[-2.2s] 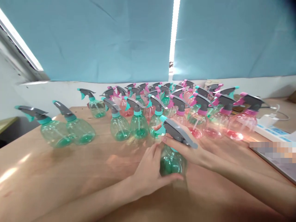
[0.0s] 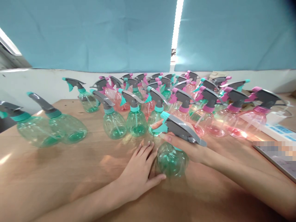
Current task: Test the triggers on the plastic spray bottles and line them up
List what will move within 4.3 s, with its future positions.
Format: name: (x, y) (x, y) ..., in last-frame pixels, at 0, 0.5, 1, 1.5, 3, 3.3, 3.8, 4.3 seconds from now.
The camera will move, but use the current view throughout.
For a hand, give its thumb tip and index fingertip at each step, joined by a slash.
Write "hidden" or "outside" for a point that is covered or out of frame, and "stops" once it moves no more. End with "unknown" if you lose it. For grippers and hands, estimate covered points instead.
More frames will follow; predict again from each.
left hand: (166, 179)/(159, 151) (166, 179)/(159, 153) (166, 179)/(159, 154) (166, 179)/(159, 153) (163, 174)/(159, 152) (162, 173)/(159, 153) unknown
right hand: (161, 137)/(157, 129) (161, 137)/(157, 130) (162, 137)/(158, 131) (161, 137)/(156, 127) (165, 137)/(166, 142) (165, 139)/(164, 143) (165, 140)/(156, 128) (165, 139)/(155, 126)

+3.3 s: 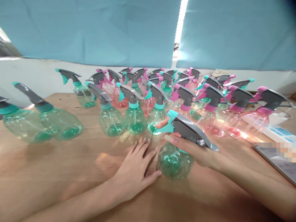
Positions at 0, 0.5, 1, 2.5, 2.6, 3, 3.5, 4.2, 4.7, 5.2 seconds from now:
right hand: (165, 138)/(164, 143) (165, 139)/(156, 126) (165, 139)/(154, 124) (169, 138)/(161, 138) unknown

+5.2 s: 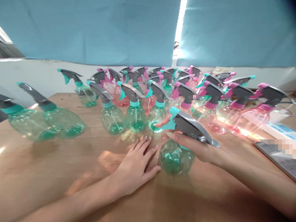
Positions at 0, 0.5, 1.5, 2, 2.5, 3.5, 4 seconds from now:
green spray bottle with grey and teal trigger: (180, 147) (182, 148) (180, 146) (180, 146) (180, 146) (178, 149) (110, 167)
right hand: (168, 134)/(160, 128) (171, 134)/(169, 138) (166, 134)/(160, 128) (168, 134)/(162, 127) (167, 134)/(160, 128) (165, 136)/(157, 122) (60, 164)/(74, 145)

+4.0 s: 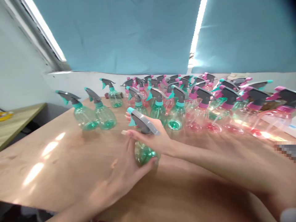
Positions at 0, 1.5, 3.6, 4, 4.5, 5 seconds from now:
green spray bottle with grey and teal trigger: (147, 144) (121, 111) stops
green spray bottle with grey and teal trigger: (139, 105) (139, 105) (203, 139) (205, 138) (206, 138) (208, 139)
left hand: (153, 156)/(141, 131) (120, 134)/(120, 127) (215, 168)/(199, 129) (183, 161)/(179, 137) (181, 156)/(177, 140) (180, 155)/(177, 140)
right hand: (126, 131)/(128, 124) (121, 106)/(122, 97) (199, 122)/(195, 119) (201, 128)/(191, 120) (203, 130)/(191, 119) (203, 128)/(200, 128)

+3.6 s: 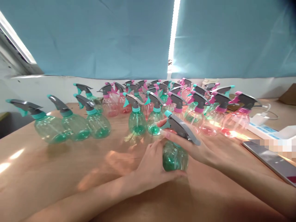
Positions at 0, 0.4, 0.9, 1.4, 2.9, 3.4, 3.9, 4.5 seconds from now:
left hand: (187, 178)/(173, 137) (160, 171)/(157, 145) (159, 165)/(157, 148) stops
right hand: (165, 133)/(163, 129) (171, 137)/(161, 130) (173, 139)/(160, 129) (173, 137)/(170, 137) (169, 134)/(161, 126) (169, 134)/(160, 126) (170, 135)/(162, 125) (170, 133)/(172, 141)

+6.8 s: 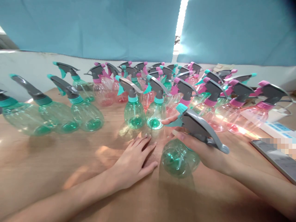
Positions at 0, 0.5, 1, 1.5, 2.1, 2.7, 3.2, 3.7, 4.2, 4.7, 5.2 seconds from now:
right hand: (175, 132)/(166, 121) (174, 132)/(165, 124) (176, 132)/(179, 137) (177, 131)/(176, 135) (176, 132)/(165, 119) (175, 131)/(166, 120) (174, 132)/(166, 116) (174, 132)/(166, 120) (181, 137)/(191, 142) (182, 140)/(194, 145) (180, 134)/(168, 118)

